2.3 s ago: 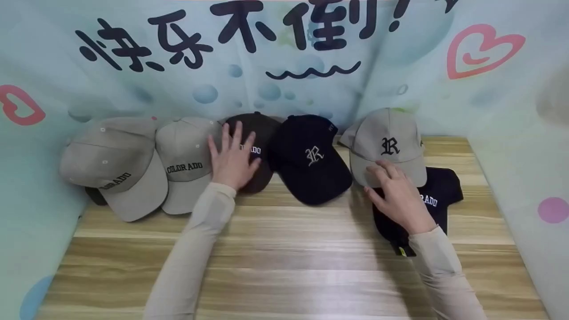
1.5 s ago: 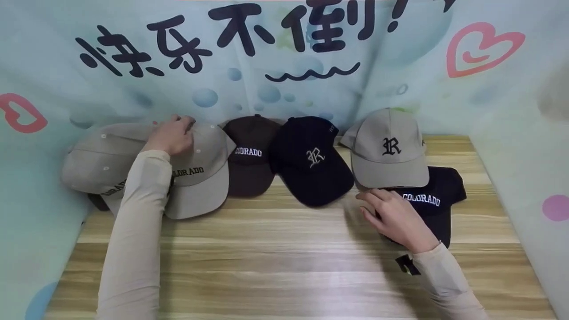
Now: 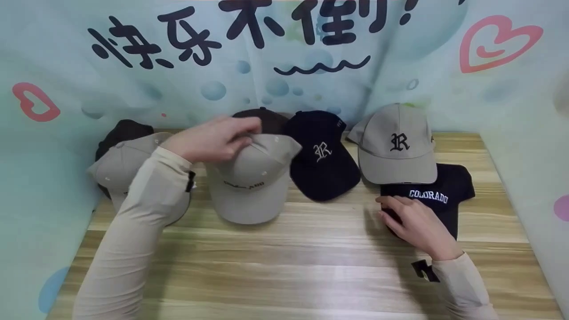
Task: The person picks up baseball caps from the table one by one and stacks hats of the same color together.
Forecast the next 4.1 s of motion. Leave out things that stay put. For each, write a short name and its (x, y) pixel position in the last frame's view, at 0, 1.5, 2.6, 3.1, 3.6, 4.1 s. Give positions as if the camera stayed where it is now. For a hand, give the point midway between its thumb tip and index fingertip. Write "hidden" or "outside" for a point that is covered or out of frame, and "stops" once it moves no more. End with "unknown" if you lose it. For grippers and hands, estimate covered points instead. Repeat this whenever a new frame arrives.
beige COLORADO cap: (251, 176) (335, 226) (331, 221) stops
beige COLORADO cap: (124, 171) (124, 171) (124, 171) (124, 171) (154, 182) (149, 181)
left hand: (251, 134) (358, 180) (312, 161) (241, 150) (182, 137) (151, 135)
right hand: (377, 200) (380, 213) (362, 245) (358, 245) stops

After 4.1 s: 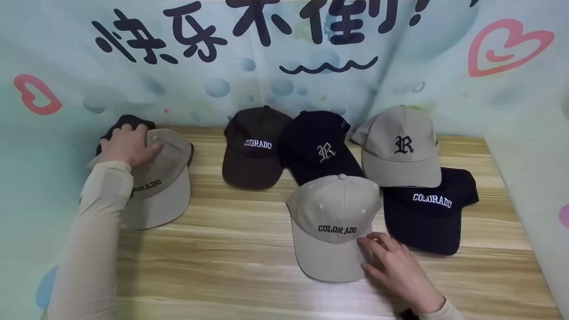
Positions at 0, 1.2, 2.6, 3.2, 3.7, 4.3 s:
beige COLORADO cap: (151, 178) (188, 158) (285, 221) (340, 232) (338, 226) (335, 228)
left hand: (153, 131) (181, 118) (294, 189) (366, 195) (371, 178) (356, 179)
right hand: (359, 246) (360, 242) (364, 240) (378, 249) (360, 255) (353, 257)

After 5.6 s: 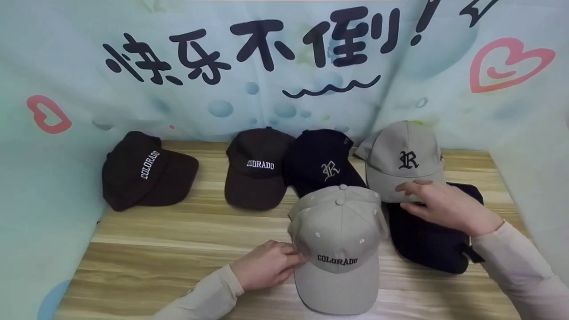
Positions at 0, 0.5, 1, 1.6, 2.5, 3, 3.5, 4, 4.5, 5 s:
beige cap with R logo: (405, 161) (405, 161) (405, 161) (403, 166) (412, 174) (418, 182) (422, 165) (439, 167) (432, 215) (384, 258)
left hand: (301, 258) (298, 263) (297, 262) (297, 273) (296, 272) (295, 272) (292, 273) (295, 273) stops
right hand: (398, 191) (411, 160) (414, 127) (409, 119) (403, 117) (408, 137) (432, 121) (459, 117) (451, 168) (412, 223)

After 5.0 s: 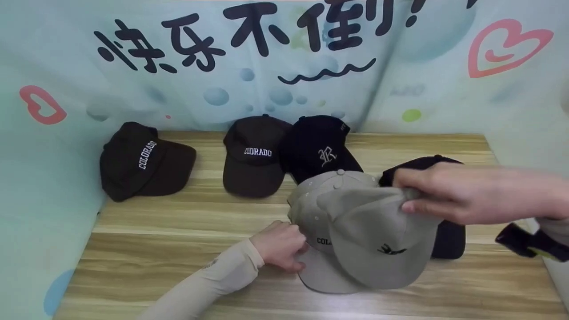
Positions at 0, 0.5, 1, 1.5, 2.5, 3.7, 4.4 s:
beige cap with R logo: (380, 236) (356, 243) (336, 253) (337, 255) (345, 247) (355, 242) (355, 242)
black COLORADO cap: (445, 229) (445, 229) (445, 229) (445, 229) (445, 229) (445, 229) (435, 197)
left hand: (296, 254) (288, 243) (277, 242) (300, 263) (308, 256) (315, 250) (318, 250)
right hand: (407, 201) (371, 216) (343, 214) (334, 196) (337, 208) (407, 160) (447, 148)

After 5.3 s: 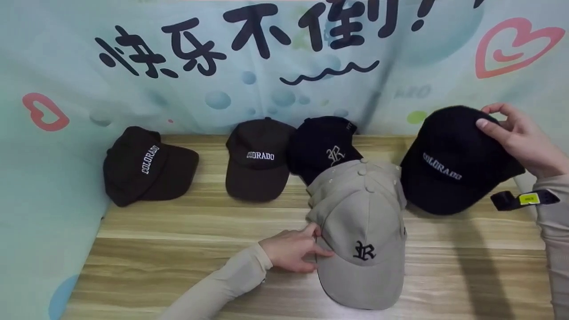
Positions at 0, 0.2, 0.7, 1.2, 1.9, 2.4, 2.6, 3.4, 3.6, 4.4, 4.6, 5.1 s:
black COLORADO cap: (453, 160) (454, 144) (418, 119) (363, 110) (277, 197) (251, 248) (254, 239) (261, 224) stops
black cap with R logo: (324, 146) (324, 146) (324, 146) (324, 146) (324, 146) (324, 146) (324, 146) (324, 146) (324, 146) (310, 150) (316, 147) (333, 142)
left hand: (323, 255) (322, 254) (322, 255) (310, 254) (281, 261) (262, 286) (256, 287) (257, 273) (257, 272) (260, 266) (262, 264) (265, 261)
right hand: (476, 112) (484, 102) (455, 95) (394, 89) (286, 152) (242, 209) (244, 193) (280, 152) (289, 132) (304, 112) (312, 109) (335, 106)

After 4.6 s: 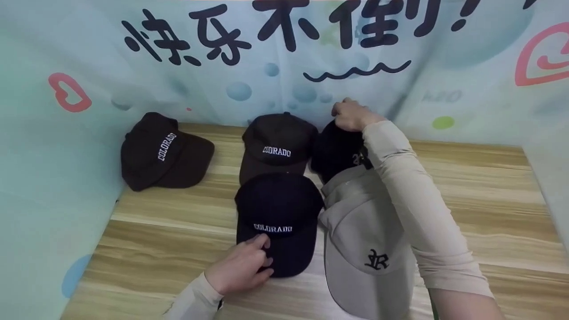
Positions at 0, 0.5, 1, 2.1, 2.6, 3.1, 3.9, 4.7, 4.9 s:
black cap with R logo: (339, 149) (359, 146) (365, 139) (350, 121) (322, 120) (265, 183) (250, 261) (271, 235) (274, 233)
left hand: (269, 262) (273, 260) (275, 257) (285, 256) (284, 254) (287, 255) (277, 261) stops
right hand: (334, 108) (358, 107) (372, 95) (387, 64) (370, 58) (331, 112) (277, 192) (286, 201) (288, 199)

